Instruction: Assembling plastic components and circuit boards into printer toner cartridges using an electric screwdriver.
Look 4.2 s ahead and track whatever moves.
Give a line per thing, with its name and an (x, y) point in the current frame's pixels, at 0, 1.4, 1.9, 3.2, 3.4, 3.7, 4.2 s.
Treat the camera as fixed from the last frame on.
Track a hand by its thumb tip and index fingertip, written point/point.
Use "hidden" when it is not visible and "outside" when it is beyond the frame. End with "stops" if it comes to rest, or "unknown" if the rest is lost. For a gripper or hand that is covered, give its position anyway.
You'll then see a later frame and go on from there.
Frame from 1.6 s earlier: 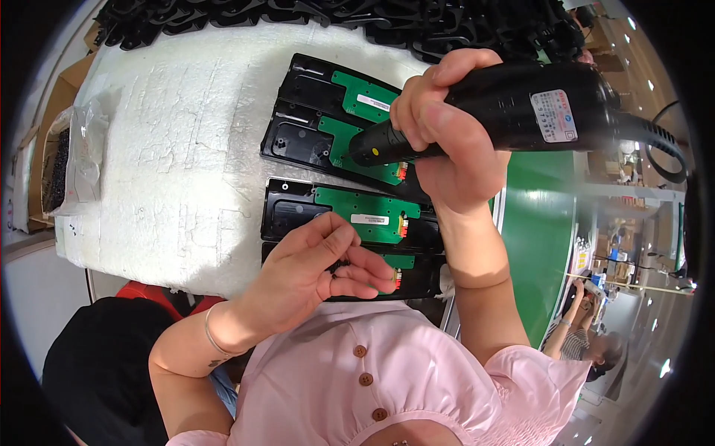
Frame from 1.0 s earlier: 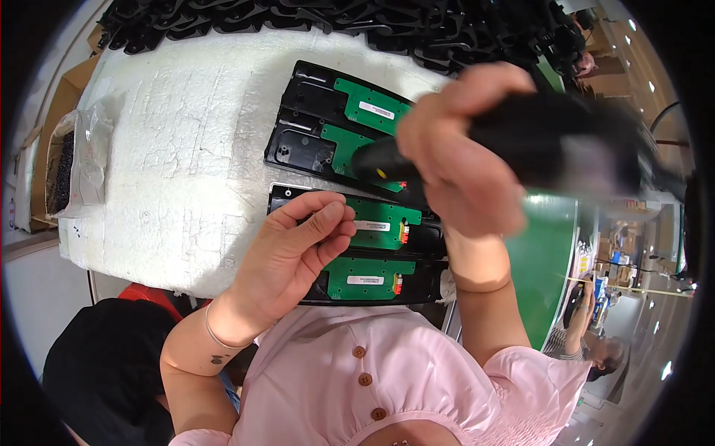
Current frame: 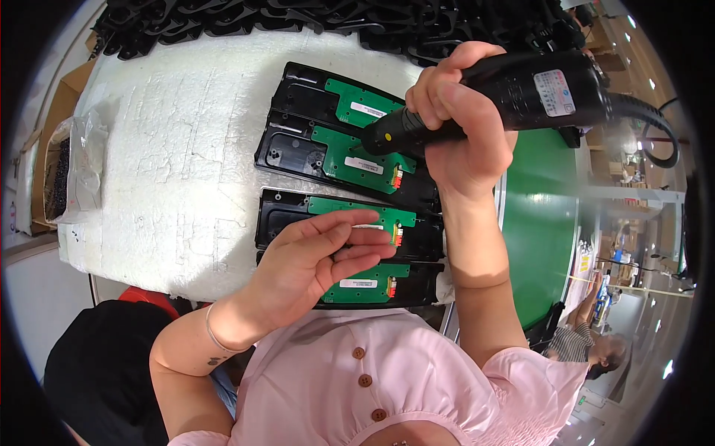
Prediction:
black electric screwdriver: (486, 100) (521, 174) (471, 71) (516, 247) (509, 249) (462, 70) (407, 35)
handful of small black screws: (341, 250) (346, 239) (337, 244) (316, 230) (316, 230) (326, 231) hidden
left hand: (341, 216)/(370, 212) (342, 194)/(382, 197) (337, 214)/(363, 214) (307, 189)/(333, 193) (301, 189)/(330, 193) (312, 184)/(361, 189) (327, 222)/(350, 232)
right hand: (455, 91)/(453, 57) (527, 170)/(565, 115) (431, 62)/(431, 40) (598, 363)/(655, 274) (578, 368)/(643, 276) (430, 62)/(421, 14) (352, 43)/(350, 18)

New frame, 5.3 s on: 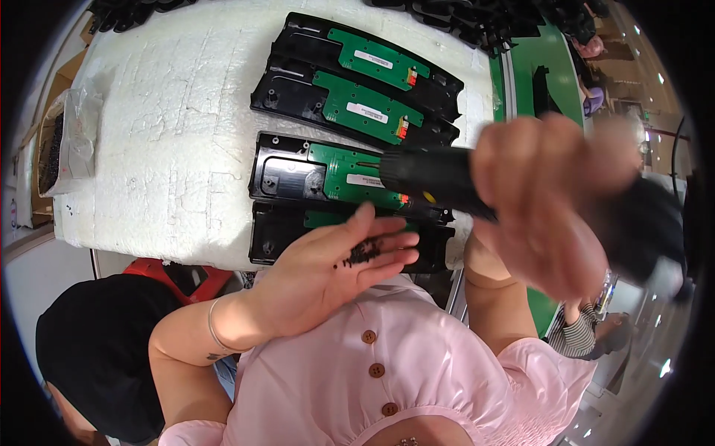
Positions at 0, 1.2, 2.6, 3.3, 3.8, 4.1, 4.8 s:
black electric screwdriver: (525, 195) (542, 279) (544, 220) (482, 194) (463, 213) (493, 228) (466, 156)
handful of small black screws: (362, 252) hidden hidden (353, 262) (321, 247) (325, 248) (334, 249)
left hand: (359, 197)/(402, 218) (345, 205)/(367, 200) (340, 206)/(362, 197) (352, 231)/(387, 229) (345, 241)/(363, 240) (320, 220)/(343, 214) (323, 205)/(368, 199)
right hand: (524, 219)/(588, 152) (594, 380)/(638, 322) (567, 271)/(641, 226) (447, 206)/(466, 122) (379, 222)/(412, 170) (436, 256)/(494, 185) (455, 182)/(491, 88)

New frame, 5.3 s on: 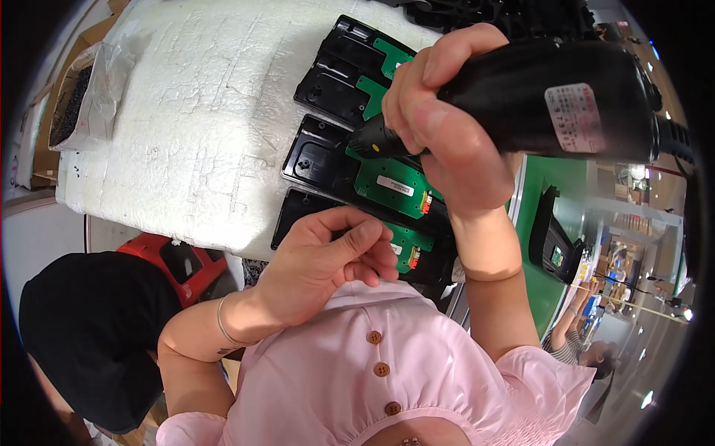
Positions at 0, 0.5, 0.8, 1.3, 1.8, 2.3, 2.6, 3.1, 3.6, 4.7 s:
black electric screwdriver: (497, 106) (563, 204) (638, 289) (626, 267) (568, 211) (555, 181) (550, 180) (570, 284) (567, 186) (576, 220)
handful of small black screws: hidden hidden hidden (364, 296) (396, 293) (384, 261) (373, 235) (393, 238) (410, 242) hidden
left hand: (363, 218)/(383, 235) (371, 207)/(387, 202) (360, 195)/(370, 197) (377, 271)/(392, 285) (411, 272)/(424, 278) (413, 245)/(419, 246) (408, 236)/(414, 229) (418, 207)/(429, 210) (417, 198)/(443, 219) (426, 199)/(437, 198)
right hand: (418, 106)/(435, 62) (606, 267)/(664, 206) (638, 360)/(626, 318) (581, 282)/(608, 234) (545, 206)/(557, 160) (508, 174)/(520, 140) (522, 184)/(546, 148) (602, 357)/(634, 316) (553, 176)/(565, 136) (582, 246)/(626, 205)

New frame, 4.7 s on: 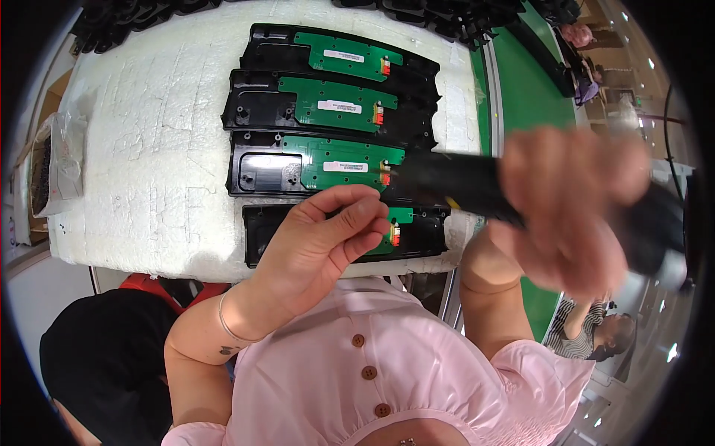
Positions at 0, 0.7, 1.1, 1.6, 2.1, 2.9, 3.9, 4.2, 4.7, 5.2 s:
black electric screwdriver: (536, 198) (517, 121) (500, 94) (491, 83) (538, 279) (514, 174) (543, 278) (538, 141) (532, 137) (553, 279)
handful of small black screws: hidden (369, 243) hidden hidden hidden hidden hidden hidden (377, 256) (376, 262)
left hand: (360, 198)/(376, 194) (367, 206)/(400, 210) (367, 222)/(386, 228) (359, 212)/(372, 210) (355, 203)/(380, 209) (374, 247)/(388, 253) (380, 210)/(410, 220) (386, 236)/(408, 234) (378, 229)/(403, 234) (384, 224)/(395, 222)
right hand: (550, 235)/(614, 165) (497, 118)/(499, 60) (465, 90)/(459, 54) (441, 87)/(441, 48) (568, 388)/(622, 331) (489, 173)/(497, 124) (567, 366)/(618, 325) (524, 131)/(525, 95) (506, 125)/(510, 100) (587, 361)/(632, 316)

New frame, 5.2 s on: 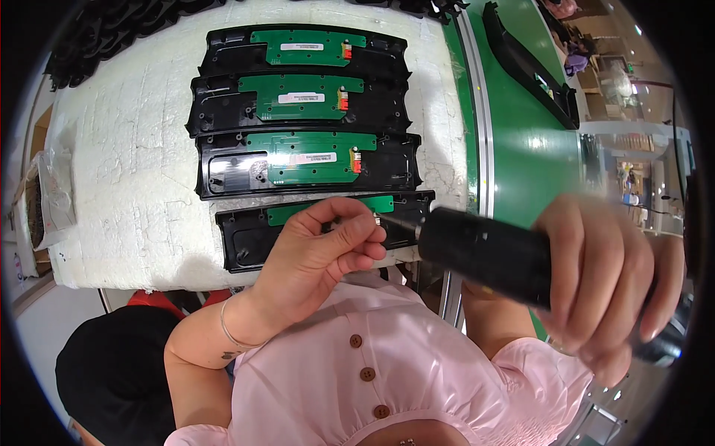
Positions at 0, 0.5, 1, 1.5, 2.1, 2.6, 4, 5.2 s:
black electric screwdriver: (547, 271) (536, 296) (535, 241) (525, 227) (536, 267) (510, 291) (506, 319) (485, 241)
handful of small black screws: (360, 257) (360, 263) (360, 269) (336, 232) hidden hidden hidden hidden
left hand: (358, 217)/(372, 214) (357, 223)/(375, 222) (361, 232)/(394, 238) (366, 223)/(375, 222) (371, 231)/(384, 225) (365, 234)/(397, 245) (352, 243)/(369, 246) (355, 268)/(375, 262)
right hand: (589, 371)/(645, 315) (567, 398)/(618, 347) (532, 255)/(566, 212) (513, 231)/(529, 182) (547, 304)/(609, 268) (537, 360)/(594, 306) (535, 413)/(590, 366) (474, 241)/(494, 171)

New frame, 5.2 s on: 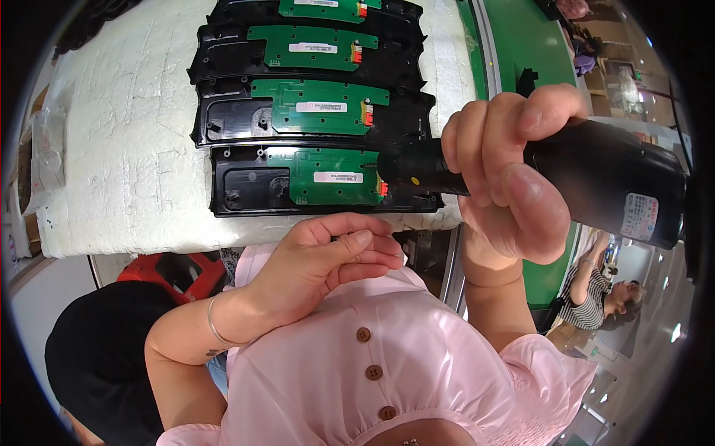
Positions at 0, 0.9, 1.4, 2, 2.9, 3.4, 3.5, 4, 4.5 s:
black electric screwdriver: (531, 173) (537, 288) (535, 246) (521, 221) (512, 309) (471, 245) (459, 254) (503, 301) (457, 323)
handful of small black screws: hidden hidden (364, 253) (335, 244) (341, 256) (344, 262) (343, 262) (333, 261) (323, 260)
left hand: (364, 227)/(385, 224) (354, 211)/(373, 211) (366, 211)/(399, 222) (363, 241)/(374, 235) (352, 225)/(380, 223) (347, 233)/(376, 237) (347, 234)/(372, 238) (318, 223)/(336, 217) (304, 225)/(344, 230)
right hand: (518, 173)/(537, 97) (573, 383)/(630, 323) (531, 296)/(578, 224) (498, 238)/(528, 183) (520, 408)/(589, 372) (432, 277)/(492, 182) (401, 288)/(473, 202) (522, 427)/(604, 374) (469, 440)/(573, 393)

